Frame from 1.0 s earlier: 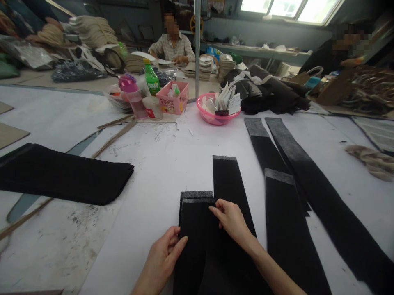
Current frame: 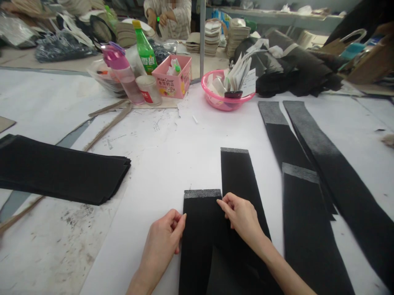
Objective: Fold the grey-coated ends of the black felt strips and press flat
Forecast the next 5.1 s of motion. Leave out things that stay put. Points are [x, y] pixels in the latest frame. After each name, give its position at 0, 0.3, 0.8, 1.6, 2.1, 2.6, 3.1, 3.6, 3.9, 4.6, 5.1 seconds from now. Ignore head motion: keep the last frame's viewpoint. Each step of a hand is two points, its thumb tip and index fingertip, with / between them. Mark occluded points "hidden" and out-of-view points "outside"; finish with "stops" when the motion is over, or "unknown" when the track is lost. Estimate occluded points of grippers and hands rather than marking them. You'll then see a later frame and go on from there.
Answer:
black felt strip with grey-coated end: [203, 243] [203, 240] [204, 234] [204, 232] [204, 234] [203, 235] [204, 234] [204, 236] [204, 239] [207, 251] [207, 256]
left hand: [187, 216]/[182, 232] [187, 214]/[181, 231] [190, 215]/[182, 231] [190, 215]/[183, 231] [188, 214]/[182, 230] [187, 214]/[182, 230] [189, 215]/[182, 231] [183, 214]/[181, 202] [184, 218]/[198, 201] [191, 207]/[199, 205] [192, 203]/[197, 205]
right hand: [220, 200]/[225, 211] [220, 199]/[225, 211] [221, 199]/[225, 209] [222, 198]/[225, 208] [221, 197]/[225, 208] [221, 197]/[225, 208] [221, 197]/[225, 207] [221, 197]/[225, 208] [221, 198]/[224, 208] [217, 204]/[216, 204] [205, 199]/[207, 191]

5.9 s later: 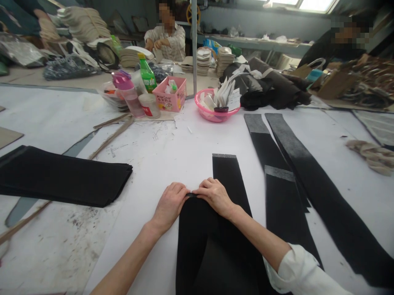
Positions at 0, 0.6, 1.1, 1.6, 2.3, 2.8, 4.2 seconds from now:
left hand: [189, 196]/[190, 194] [187, 200]/[190, 196] [186, 202]/[192, 193] [181, 203]/[186, 195] [186, 203]/[194, 196] [190, 204]/[198, 195] [196, 204]/[207, 193]
right hand: [197, 196]/[194, 193] [198, 196]/[193, 194] [198, 196]/[193, 194] [199, 196]/[194, 195] [205, 196]/[201, 194] [205, 196]/[201, 195] [216, 195]/[211, 194]

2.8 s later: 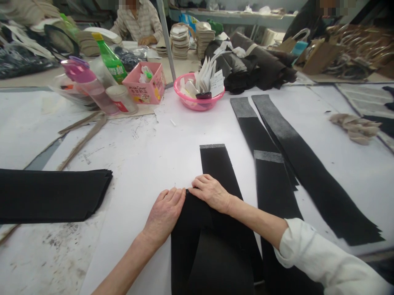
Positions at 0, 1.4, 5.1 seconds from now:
left hand: [179, 202]/[187, 191] [186, 201]/[196, 188] unknown
right hand: [194, 192]/[190, 191] [205, 188]/[200, 188] unknown

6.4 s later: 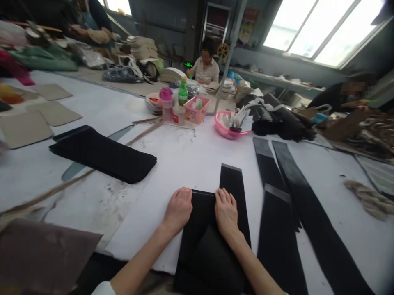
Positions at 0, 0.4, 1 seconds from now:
left hand: [189, 201]/[193, 190] [193, 201]/[203, 190] [190, 201]/[194, 193]
right hand: [219, 201]/[214, 190] [212, 201]/[204, 191] [227, 198]/[223, 193]

